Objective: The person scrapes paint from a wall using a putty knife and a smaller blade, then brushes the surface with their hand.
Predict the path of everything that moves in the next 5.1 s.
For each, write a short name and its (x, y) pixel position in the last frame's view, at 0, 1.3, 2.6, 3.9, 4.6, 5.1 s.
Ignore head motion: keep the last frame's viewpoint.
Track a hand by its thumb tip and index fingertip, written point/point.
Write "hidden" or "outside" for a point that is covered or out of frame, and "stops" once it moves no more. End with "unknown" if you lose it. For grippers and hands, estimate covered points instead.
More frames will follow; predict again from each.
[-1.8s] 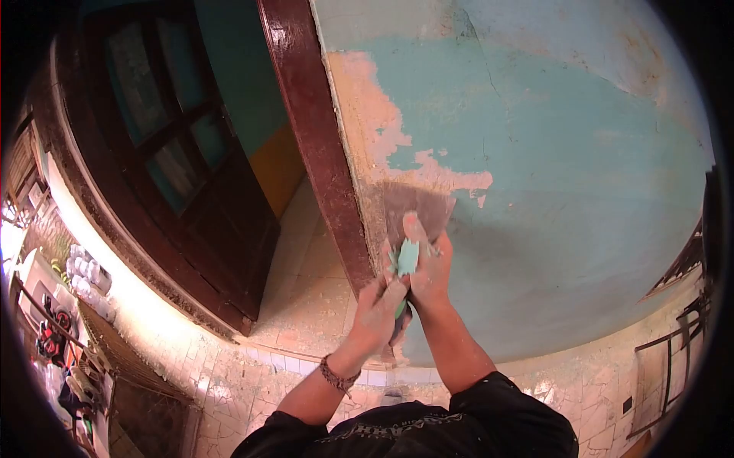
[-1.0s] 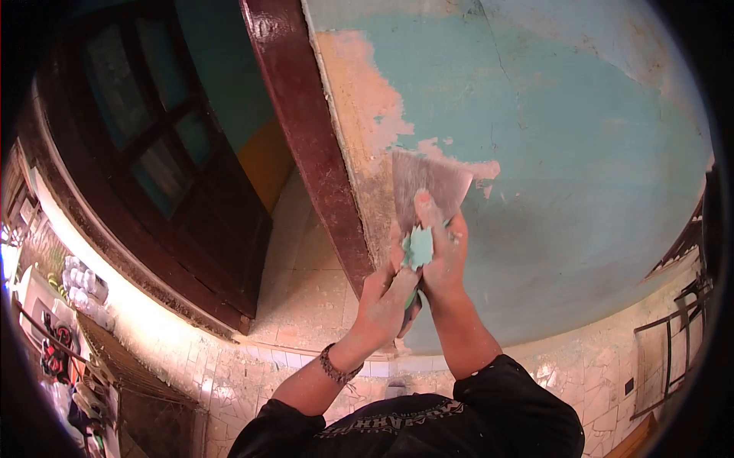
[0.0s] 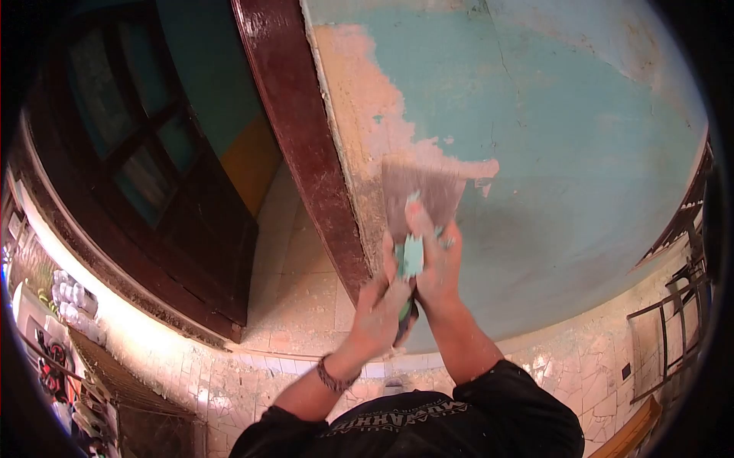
wide putty knife with green and black handle: (417, 222) (400, 207) (358, 212) (383, 215) (379, 225) (379, 207)
left hand: (406, 271)/(411, 275) (384, 253)/(388, 262) (333, 267)/(323, 270) (354, 265)/(347, 256) (366, 267)/(356, 261) (352, 261)/(347, 251)
right hand: (416, 199)/(404, 198) (408, 183)/(395, 201) (326, 223)/(340, 224) (348, 225)/(369, 221) (353, 236)/(370, 222) (343, 217)/(370, 214)

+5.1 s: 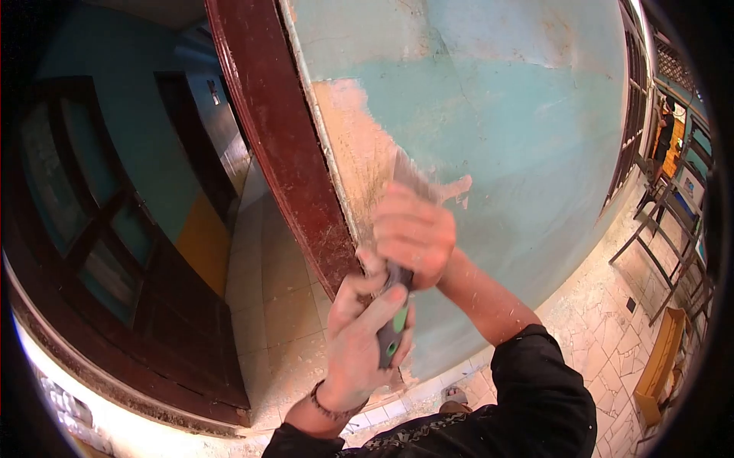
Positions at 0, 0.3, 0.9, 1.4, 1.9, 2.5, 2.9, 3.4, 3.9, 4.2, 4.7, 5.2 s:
wide putty knife with green and black handle: (404, 240) (408, 243) (407, 258) (410, 246) (412, 250) (420, 247) (416, 258) (414, 231) (396, 255) (390, 254) (378, 242) (357, 197)
left hand: (399, 293)/(387, 288) (389, 289)/(386, 289) (426, 369)/(414, 362) (419, 348)/(413, 348) (435, 358)/(424, 354) (423, 337)/(415, 342) (428, 358)/(414, 359) (427, 331)/(419, 343) (424, 351)/(419, 355) (419, 356)/(416, 352) (407, 353)/(396, 352) (378, 325)/(379, 331)
right hand: (373, 259)/(395, 249) (374, 258)/(396, 253) (375, 271)/(396, 274) (383, 258)/(398, 258) (383, 276)/(400, 264) (385, 253)/(404, 262) (389, 260)/(406, 262) (380, 257)/(396, 251) (370, 278)/(386, 271) (379, 279)/(383, 267) (347, 260)/(367, 257) (330, 224)/(351, 209)

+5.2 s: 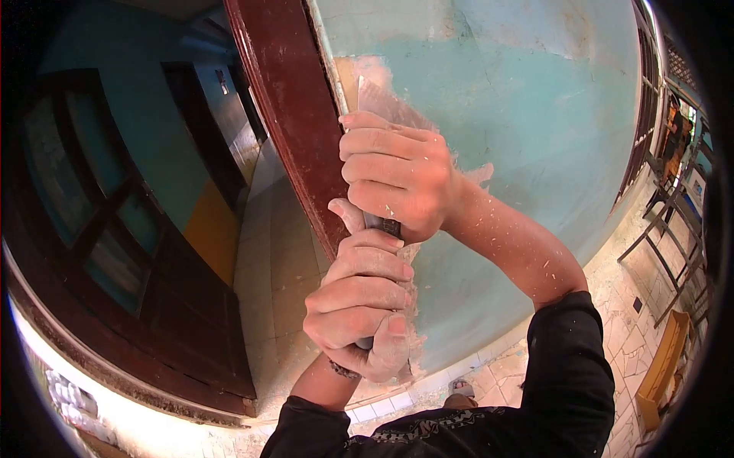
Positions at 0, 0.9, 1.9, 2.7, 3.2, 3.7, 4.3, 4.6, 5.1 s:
wide putty knife with green and black handle: (384, 177) (355, 150) (390, 176) (415, 193) (413, 223) (429, 294) (443, 322) (457, 291) (489, 251)
left hand: (407, 318)/(405, 324) (340, 288)/(337, 302) (396, 300)/(377, 310) (421, 314)/(408, 327) (421, 306)/(413, 301) (395, 350)/(395, 334) (423, 366)/(415, 343) (446, 331)/(438, 332) (500, 242)/(503, 244)
right hand: (353, 207)/(376, 191) (317, 164)/(344, 155) (343, 186)/(369, 181) (375, 214)/(398, 212) (382, 220)/(397, 226) (421, 294)/(413, 284) (434, 353)/(425, 337) (462, 321)/(459, 310) (516, 278)/(484, 263)

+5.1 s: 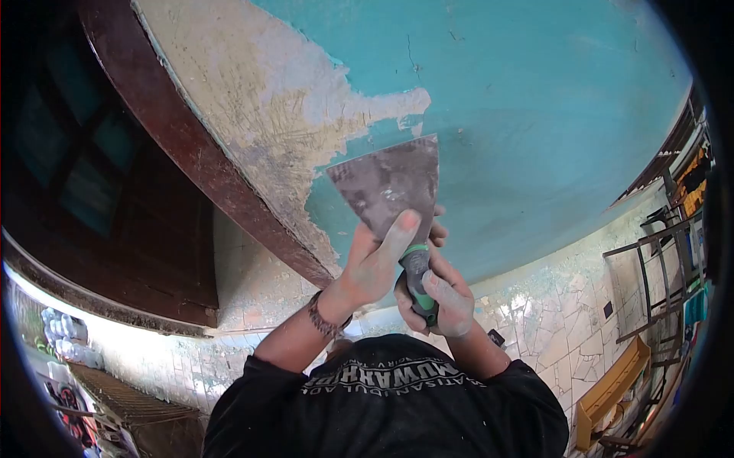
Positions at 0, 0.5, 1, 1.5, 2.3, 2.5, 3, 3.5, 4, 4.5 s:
wide putty knife with green and black handle: (404, 218) (424, 185) (430, 201) (431, 200) (428, 180) (419, 195) (416, 152) (399, 167) (385, 115) (356, 136)
left hand: (413, 214)/(433, 213) (435, 170)/(453, 187) (439, 182)/(452, 195) (446, 181)/(458, 198) (443, 163)/(459, 181) (431, 172)/(447, 188) (437, 141)/(446, 149) (407, 133)/(427, 148) (398, 83)/(428, 125) (364, 80)/(400, 115)
right hand: (431, 270)/(403, 229) (439, 237)/(426, 197) (442, 246)/(432, 208) (440, 245)/(431, 208) (439, 226)/(426, 190) (433, 235)/(421, 200) (424, 216)/(413, 174) (409, 223)/(404, 177) (403, 186)/(390, 137) (370, 200)/(367, 148)

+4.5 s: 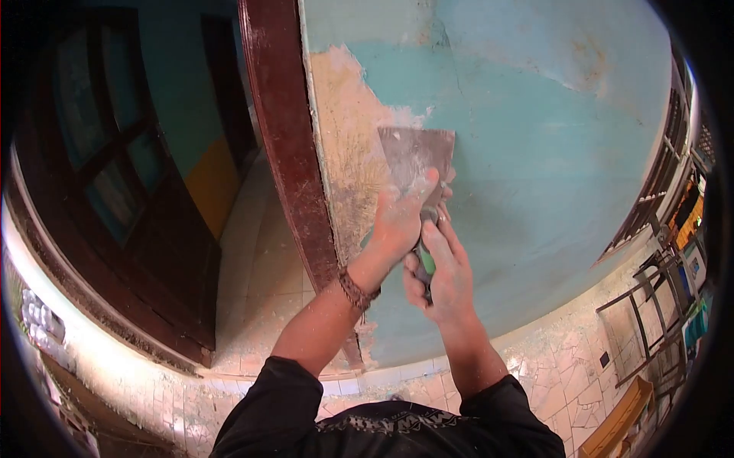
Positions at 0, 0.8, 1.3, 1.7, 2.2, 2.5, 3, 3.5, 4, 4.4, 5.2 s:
wide putty knife with green and black handle: (422, 189) (416, 133) (425, 162) (441, 151) (461, 137) (462, 119) (465, 159) (459, 137) (435, 107) (413, 113) (409, 141)
left hand: (432, 160)/(443, 180) (430, 110)/(442, 136) (433, 133)/(448, 155) (451, 118)/(462, 146) (473, 117)/(482, 145) (472, 104)/(478, 127) (476, 138)/(487, 165) (467, 109)/(476, 135) (446, 87)/(453, 118) (422, 87)/(434, 122) (420, 118)/(429, 152)
right hand: (431, 221)/(422, 198) (428, 170)/(414, 150) (442, 199)/(431, 172) (458, 186)/(447, 165) (481, 177)/(469, 153) (484, 155)/(469, 137) (484, 196)/(471, 176) (474, 173)/(461, 154) (451, 147)/(431, 136) (428, 153)/(410, 140) (423, 181)/(408, 169)

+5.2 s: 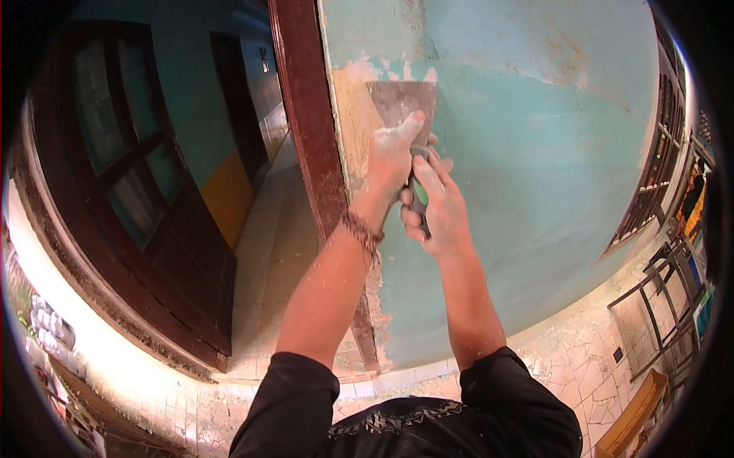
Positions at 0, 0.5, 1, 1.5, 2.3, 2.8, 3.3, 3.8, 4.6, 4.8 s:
wide putty knife with green and black handle: (411, 133) (422, 143) (433, 127) (444, 127) (456, 143) (455, 117) (457, 115) (458, 145) (466, 349) (457, 344)
left hand: (418, 115)/(427, 142) (432, 120)/(439, 143) (441, 109)/(448, 135) (453, 113)/(462, 137) (463, 122)/(468, 146) (464, 103)/(469, 127) (465, 99)/(470, 125) (464, 121)/(469, 146) (434, 187)/(432, 171) (422, 120)/(405, 76)
right hand: (422, 161)/(411, 155) (434, 166)/(426, 155) (443, 152)/(434, 140) (459, 152)/(447, 140) (469, 167)/(457, 157) (469, 141)/(456, 130) (471, 141)/(458, 131) (468, 165)/(454, 156) (466, 351)/(472, 353) (458, 352)/(463, 359)

